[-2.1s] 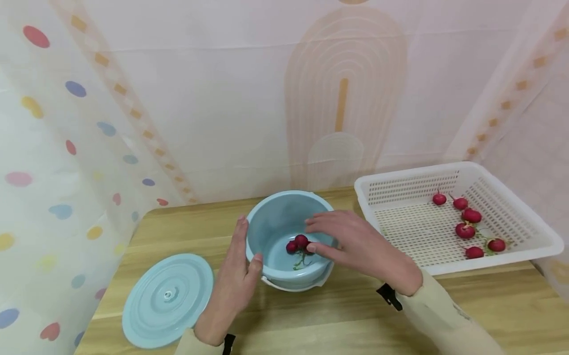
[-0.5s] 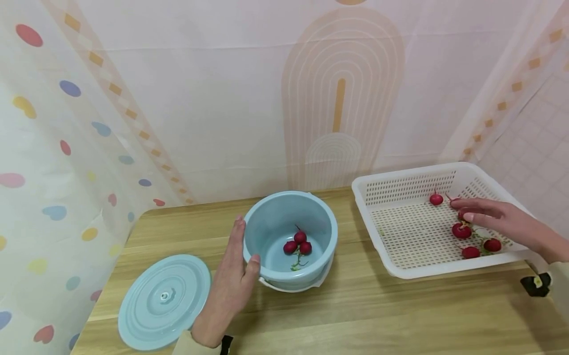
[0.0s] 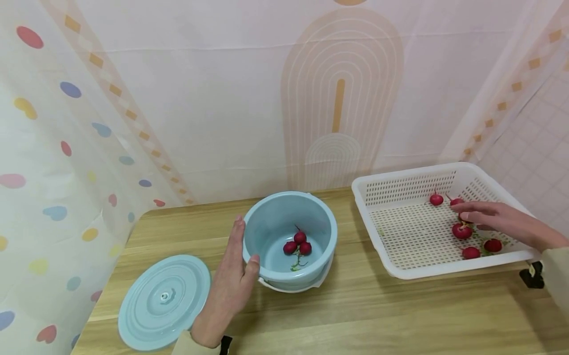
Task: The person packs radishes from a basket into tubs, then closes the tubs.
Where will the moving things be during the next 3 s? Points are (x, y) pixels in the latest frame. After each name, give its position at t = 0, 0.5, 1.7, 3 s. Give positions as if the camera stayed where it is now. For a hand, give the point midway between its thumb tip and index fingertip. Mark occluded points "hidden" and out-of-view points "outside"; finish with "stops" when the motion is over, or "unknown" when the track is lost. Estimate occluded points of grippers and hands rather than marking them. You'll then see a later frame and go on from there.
red radish with pale stem stubs: (461, 231) (455, 234) (445, 217) (404, 219)
right hand: (442, 212) (433, 227) (429, 217) (392, 220)

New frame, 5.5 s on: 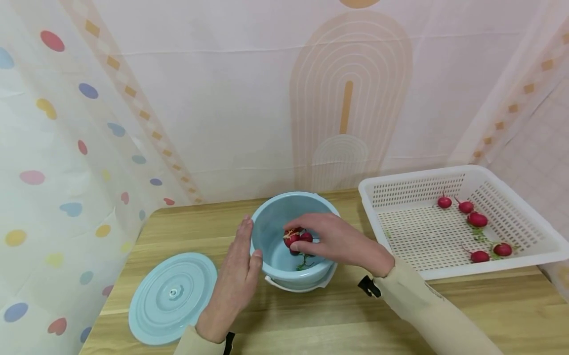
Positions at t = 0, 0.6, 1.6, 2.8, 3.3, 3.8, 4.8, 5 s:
red radish with pale stem stubs: (293, 239) (281, 267) stops
smooth red radish: (479, 256) (479, 256) (479, 256) (479, 256) (479, 256) (476, 256) (434, 261) (429, 262)
right hand: (275, 239) (276, 243) (371, 228) (448, 234) (453, 241) (454, 246) (431, 250) (422, 248)

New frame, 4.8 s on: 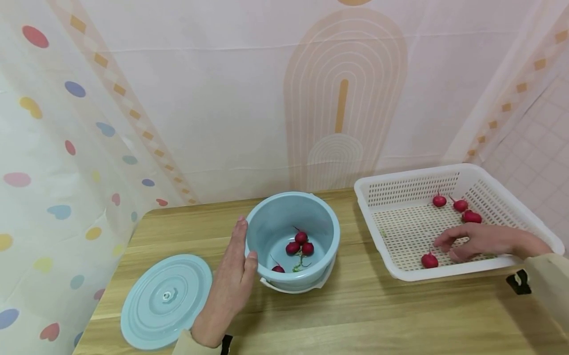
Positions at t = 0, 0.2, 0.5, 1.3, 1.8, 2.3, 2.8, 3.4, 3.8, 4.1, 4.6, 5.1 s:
smooth red radish: (429, 260) (425, 261) (425, 261) (420, 255) (411, 242) (394, 226) (369, 218) (326, 226) (302, 238) (293, 250) hidden hidden
right hand: (427, 249) (418, 247) (406, 254) (402, 253) (396, 239) (383, 225) (358, 217) (315, 226) (286, 242) (280, 243) (302, 246) (363, 235)

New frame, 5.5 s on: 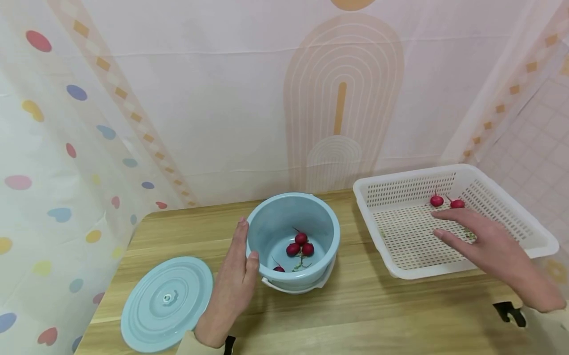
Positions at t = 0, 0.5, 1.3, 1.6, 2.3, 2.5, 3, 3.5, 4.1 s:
red radish with green stems: (492, 246) (492, 246) (481, 245) (459, 241) (459, 240) (458, 240) (451, 235) (446, 228) (431, 228)
right hand: (416, 226) (451, 226) (445, 234) (437, 228) (436, 234) (436, 238) (435, 232) (434, 226) (419, 227)

